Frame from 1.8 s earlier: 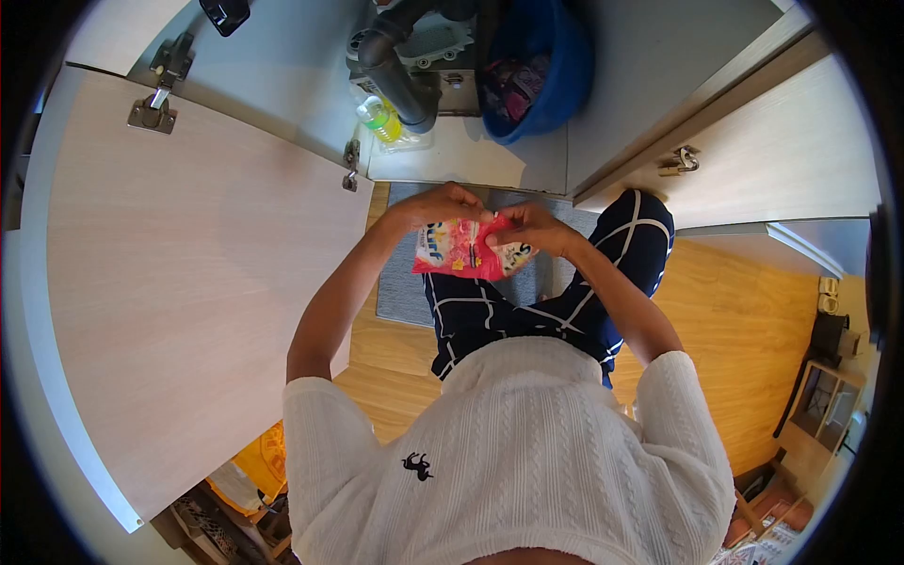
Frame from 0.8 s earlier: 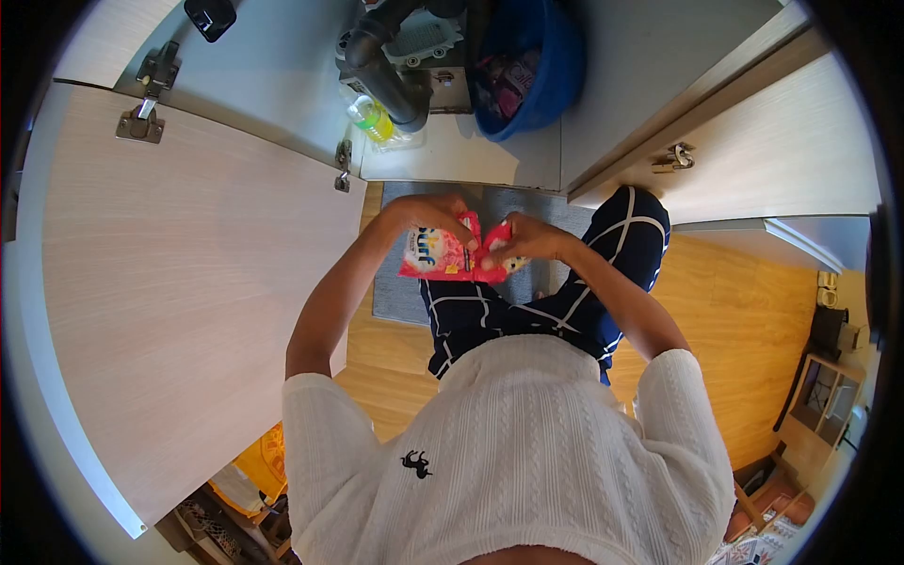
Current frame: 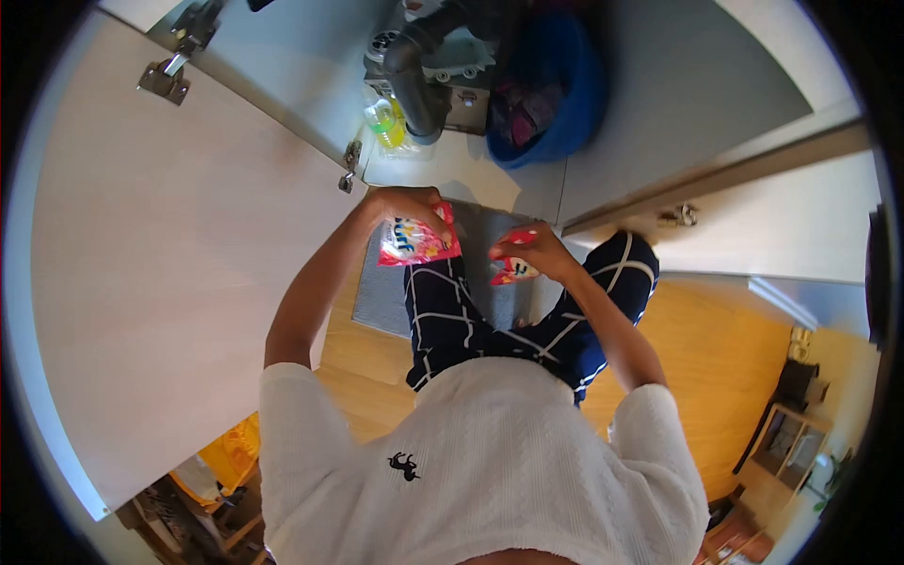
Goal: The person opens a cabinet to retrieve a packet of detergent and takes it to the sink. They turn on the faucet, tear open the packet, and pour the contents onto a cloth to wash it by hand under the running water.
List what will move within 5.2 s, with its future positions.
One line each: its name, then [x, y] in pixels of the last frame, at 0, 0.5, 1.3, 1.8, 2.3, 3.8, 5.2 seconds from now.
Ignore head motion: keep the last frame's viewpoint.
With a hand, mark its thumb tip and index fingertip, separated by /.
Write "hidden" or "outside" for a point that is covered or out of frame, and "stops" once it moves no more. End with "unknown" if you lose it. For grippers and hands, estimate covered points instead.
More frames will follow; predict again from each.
pink Surf detergent sachet: [516, 261] [523, 258] [516, 259] [514, 263] [510, 261] [472, 217] hidden
pink Surf detergent sachet: [418, 237] [511, 93] [521, 121] [510, 118] [510, 118] [510, 118] hidden
blue plastic basin: [548, 93] [548, 93] [548, 93] [550, 95] [551, 95] [526, 105] hidden
light wood cabinet door: [167, 254] [167, 254] [167, 254] [167, 254] [167, 254] [176, 273] hidden
left hand: [450, 242]/[441, 234] [521, 96]/[518, 88] [526, 100]/[531, 86] [503, 136]/[494, 121] [502, 144]/[485, 131] unknown
right hand: [496, 252]/[499, 249] [510, 240]/[511, 241] [503, 242]/[503, 244] [498, 248]/[498, 250] [494, 249]/[496, 252] [450, 186]/[450, 185] unknown

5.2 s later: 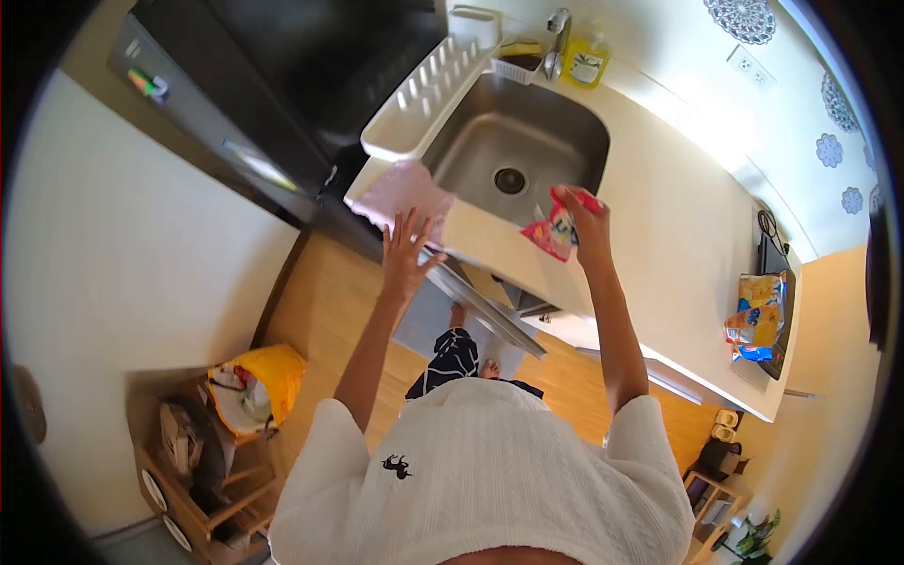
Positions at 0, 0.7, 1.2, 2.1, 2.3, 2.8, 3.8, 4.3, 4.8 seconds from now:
pink Surf detergent sachet: [559, 226] [544, 102] [547, 98] [545, 140] [532, 143] [553, 134] [531, 147] [526, 151] [530, 159]
small pale cloth: [404, 201] [503, 180] [524, 226] stops
left hand: [436, 252]/[435, 226] [517, 162]/[517, 164] [514, 132]/[515, 131] [539, 133]/[545, 130] [533, 136]/[533, 137] [531, 122]/[529, 122] [536, 144]/[537, 140] [530, 144]/[532, 143] [529, 147]/[536, 141]
right hand: [562, 192]/[557, 194] [556, 76]/[554, 82] [561, 76]/[556, 79] [534, 115]/[533, 114] [536, 127]/[536, 122] [568, 145]/[564, 146] [550, 141]/[547, 134] [539, 145]/[545, 146] [546, 151]/[545, 160]

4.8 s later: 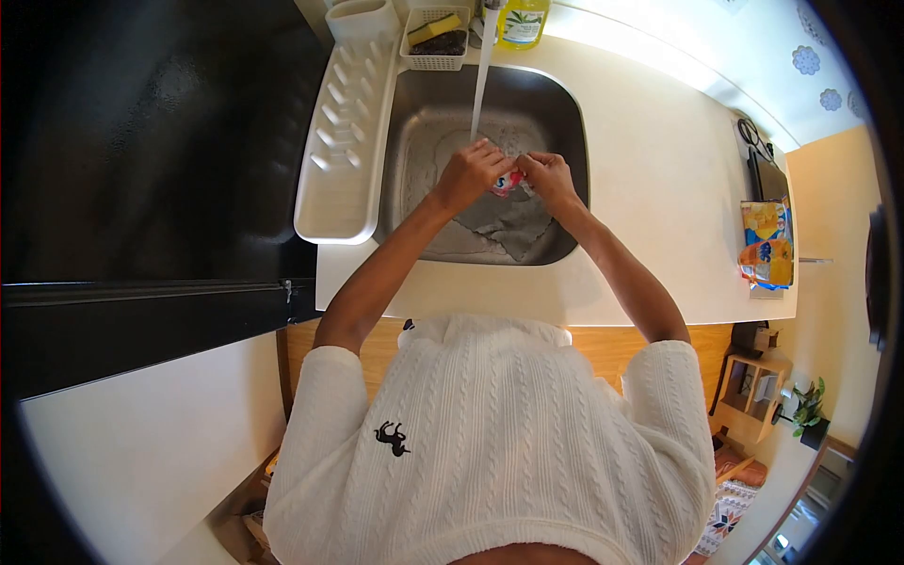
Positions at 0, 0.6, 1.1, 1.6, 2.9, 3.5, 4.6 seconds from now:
pink Surf detergent sachet: [507, 181] [501, 180] [497, 164] [494, 151] [541, 128] [552, 173] [548, 200]
left hand: [502, 169]/[509, 160] [513, 159]/[512, 154] [466, 95]/[468, 90] [490, 129]/[496, 122] [554, 179]/[570, 145] [575, 229]/[608, 190] [620, 247]/[648, 220]
right hand: [521, 162]/[522, 171] [525, 168]/[527, 162] [475, 77]/[483, 79] [500, 127]/[507, 128] [590, 195]/[594, 154] [634, 236]/[650, 224] [646, 300]/[689, 258]

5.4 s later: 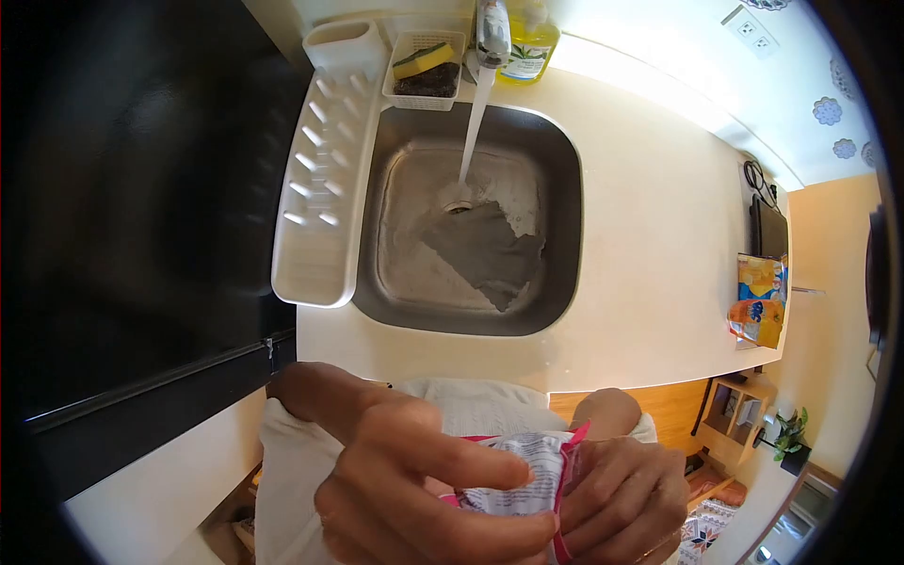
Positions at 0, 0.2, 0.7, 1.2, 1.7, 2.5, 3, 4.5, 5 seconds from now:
pink Surf detergent sachet: [520, 483] [511, 487] [495, 274] [462, 261] [474, 241] [505, 222] [542, 239] [525, 225] [568, 67]
left hand: outside outside [508, 288]/[508, 267] [482, 236]/[480, 230] [489, 219]/[483, 212] [511, 212]/[505, 203] [522, 244]/[526, 240] [516, 214]/[518, 203] [472, 209]/[470, 187]
right hand: outside outside [537, 275]/[541, 263] [492, 232]/[499, 230] [501, 212]/[500, 210] [536, 202]/[522, 205] [564, 212]/[537, 227] [548, 222]/[535, 202] [574, 51]/[577, 52]

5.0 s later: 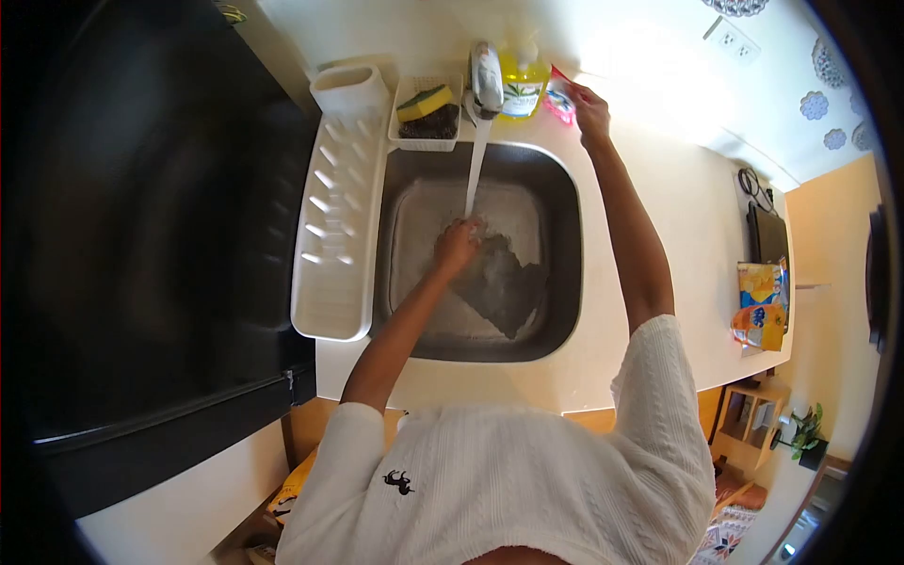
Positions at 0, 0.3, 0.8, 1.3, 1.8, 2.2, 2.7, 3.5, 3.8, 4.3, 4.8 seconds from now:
small pale cloth: [499, 282] [491, 278] [472, 246] [474, 236] [468, 223] [473, 231] [474, 221] [463, 216] [465, 206] [470, 212] [470, 224]
left hand: [478, 243]/[475, 223] [467, 268]/[462, 251] [477, 225]/[486, 230] [475, 213]/[482, 220] [454, 206]/[469, 208] [468, 207]/[474, 212] [474, 205]/[471, 206] [458, 193]/[459, 196] [460, 184]/[471, 186] [455, 194]/[469, 199] [468, 203]/[470, 203]
right hand: [565, 85]/[568, 85] [511, 268]/[520, 240] [478, 223]/[482, 233] [480, 218]/[489, 221] [468, 193]/[466, 198] [471, 195]/[476, 197] [469, 185]/[472, 193] [461, 190]/[475, 192] [447, 183]/[458, 188] [445, 176]/[462, 177] [471, 175]/[455, 186]

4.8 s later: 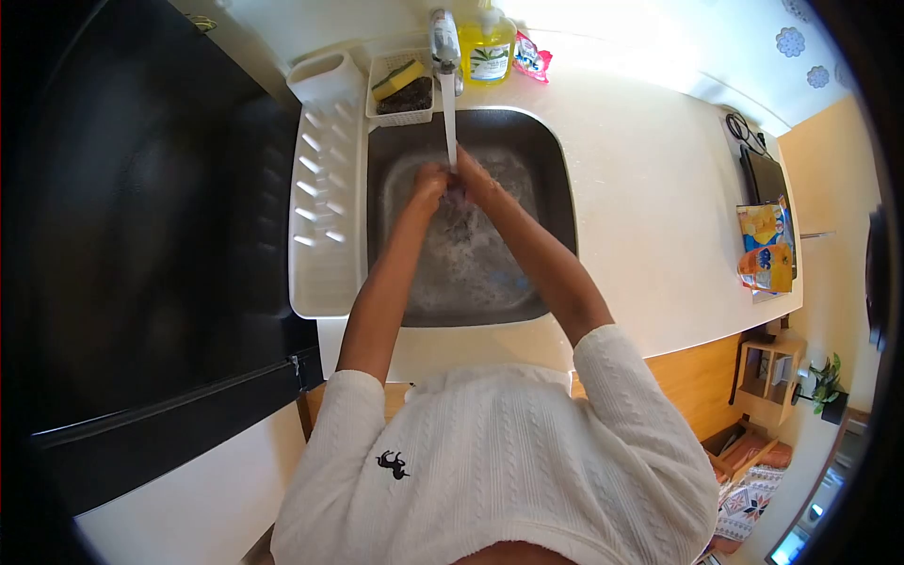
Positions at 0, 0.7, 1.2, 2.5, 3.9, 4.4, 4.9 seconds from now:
small pale cloth: [453, 186] [456, 172] [427, 156] [409, 165] [423, 173] [431, 156] [440, 149]
left hand: [452, 169]/[454, 169] [448, 155]/[456, 157] [433, 168]/[427, 161] [408, 139]/[395, 136] [414, 138]/[422, 150] [444, 155]/[429, 155] [463, 135]/[455, 121]
right hand: [453, 142]/[438, 157] [456, 155]/[471, 156] [421, 178]/[432, 161] [426, 198]/[424, 172] [426, 209]/[433, 195] [442, 162]/[443, 144] [440, 130]/[439, 120]

